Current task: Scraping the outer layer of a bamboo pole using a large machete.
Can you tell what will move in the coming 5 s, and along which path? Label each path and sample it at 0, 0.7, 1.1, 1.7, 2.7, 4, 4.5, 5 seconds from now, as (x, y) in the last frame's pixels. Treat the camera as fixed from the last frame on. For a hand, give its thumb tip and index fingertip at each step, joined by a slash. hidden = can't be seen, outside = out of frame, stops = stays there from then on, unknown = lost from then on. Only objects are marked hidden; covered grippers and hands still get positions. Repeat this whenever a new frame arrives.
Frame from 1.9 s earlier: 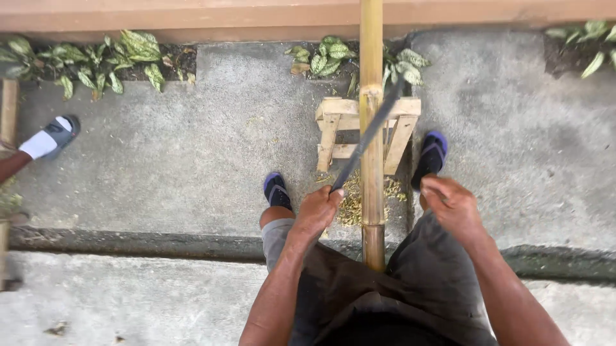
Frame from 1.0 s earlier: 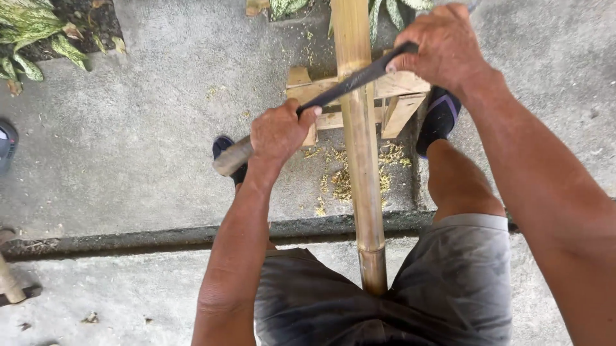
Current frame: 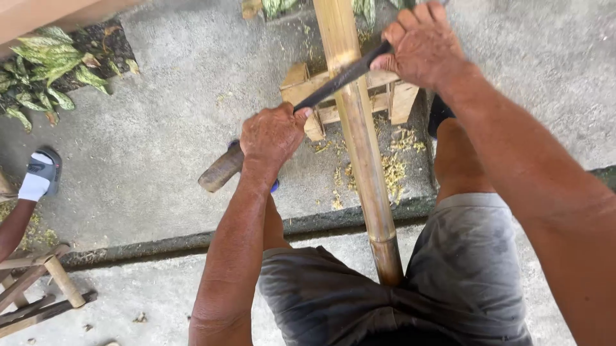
large machete with wooden handle: (322, 93) (342, 173) (351, 243) (349, 196) (339, 135) (335, 137) (323, 107) (350, 214)
left hand: (309, 111)/(289, 124) (326, 192)/(309, 196) (340, 260)/(323, 261) (332, 211)/(316, 218) (326, 153)/(307, 166) (317, 153)/(299, 169) (310, 122)/(294, 137) (342, 226)/(323, 230)
right hand: (373, 69)/(389, 38) (384, 155)/(403, 128) (399, 226)/(415, 202) (392, 173)/(404, 146) (382, 106)/(396, 61) (376, 114)/(390, 77) (369, 79)/(381, 37) (395, 194)/(410, 162)

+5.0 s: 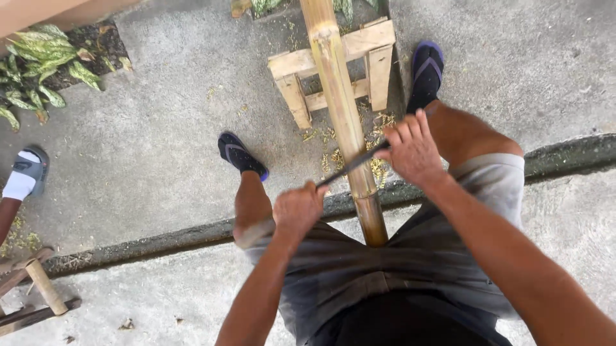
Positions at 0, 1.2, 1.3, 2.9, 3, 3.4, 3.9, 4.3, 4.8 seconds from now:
large machete with wooden handle: (335, 177) (317, 116) (324, 131) (291, 50) (288, 45) (292, 63) (293, 68) (300, 82) (312, 120)
left hand: (327, 188)/(311, 195) (302, 130)/(286, 141) (309, 145)/(293, 155) (278, 61)/(262, 71) (277, 60)/(262, 69) (281, 81)/(267, 93) (281, 80)/(266, 94) (282, 94)/(268, 105) (298, 135)/(282, 145)
right hand: (375, 156)/(387, 126) (361, 95)/(374, 64) (367, 110)/(380, 82) unknown

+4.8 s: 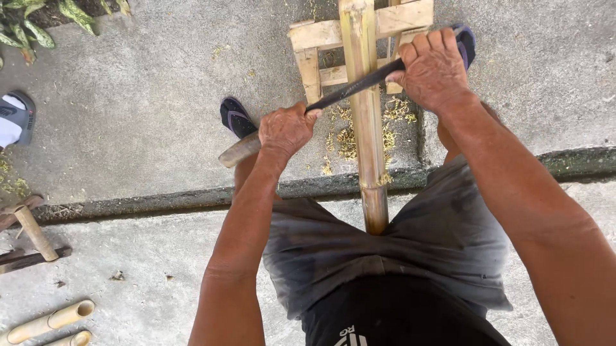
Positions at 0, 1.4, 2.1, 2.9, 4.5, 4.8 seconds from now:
large machete with wooden handle: (337, 96) (322, 16) (345, 148) (319, 13) (325, 69) (337, 133)
left hand: (321, 112)/(302, 120) (310, 34)/(290, 48) (331, 159)/(313, 162) (306, 30)/(288, 42) (310, 85)/(291, 94) (320, 146)/(303, 150)

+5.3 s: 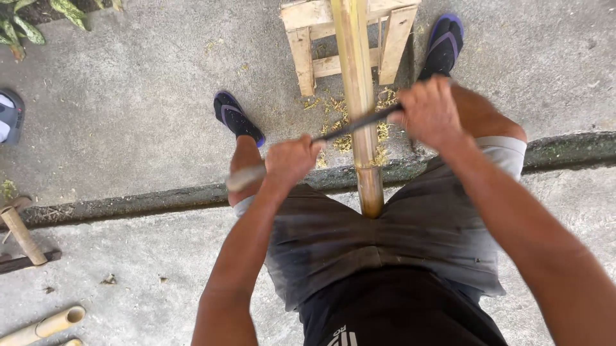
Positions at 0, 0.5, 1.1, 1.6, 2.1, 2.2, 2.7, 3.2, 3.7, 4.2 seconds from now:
large machete with wooden handle: (341, 132) (329, 29) (348, 157) (347, 151) (347, 152) (342, 162) (338, 143) (332, 141) (333, 144) (335, 137)
left hand: (324, 143)/(306, 148) (317, 42)/(298, 54) (335, 163)/(317, 167) (332, 161)/(316, 164) (330, 164)/(313, 168) (330, 166)/(313, 168) (318, 161)/(304, 166) (314, 164)/(300, 171) (320, 168)/(305, 173) (321, 160)/(306, 164)

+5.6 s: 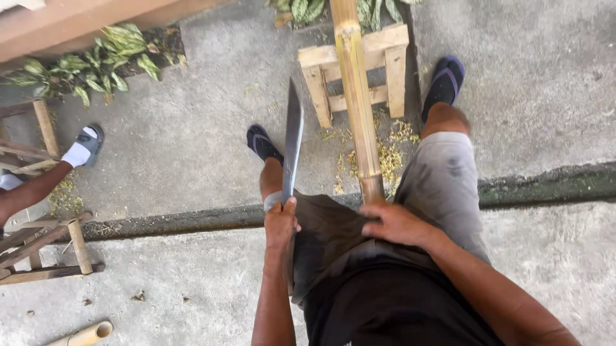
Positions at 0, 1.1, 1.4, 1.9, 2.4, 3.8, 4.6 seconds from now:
large machete with wooden handle: (290, 177) (258, 153) (261, 152) (312, 97) (322, 31) (330, 54) (338, 115)
long bamboo pole: (352, 67) (348, 70) (348, 59) (346, 51) stops
left hand: (293, 195)/(295, 206) (263, 171)/(265, 187) (267, 169)/(267, 185) (303, 117)/(299, 135) (311, 37)/(300, 54) (317, 54)/(302, 69) (325, 123)/(311, 132)
right hand: (368, 221)/(362, 206) (337, 149)/(350, 137) (335, 142)/(353, 128) (370, 60)/(378, 33) (370, 13)/outside (375, 37)/(389, 20) (381, 101)/(395, 85)

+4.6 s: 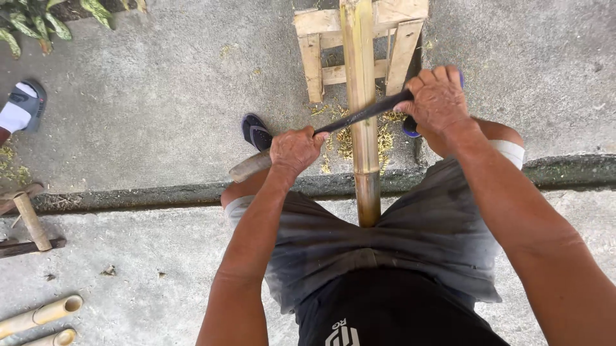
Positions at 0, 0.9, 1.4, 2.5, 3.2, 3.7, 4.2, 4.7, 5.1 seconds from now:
large machete with wooden handle: (343, 122) (339, 93) (327, 6) (326, 63) (342, 106) (348, 142) (323, 22) (326, 54) (329, 71)
left hand: (328, 134)/(309, 140) (328, 101)/(306, 117) (317, 15)/(291, 29) (311, 65)/(289, 82) (328, 117)/(307, 123) (333, 153)/(311, 158) (309, 37)/(285, 52) (313, 63)/(293, 80) (314, 81)/(292, 97)
right hand: (395, 109)/(412, 89) (393, 83)/(411, 67) outside (380, 50)/(396, 23) (389, 98)/(405, 76) (394, 141)/(409, 120) (376, 3)/outside (380, 36)/(404, 11) (385, 61)/(404, 39)

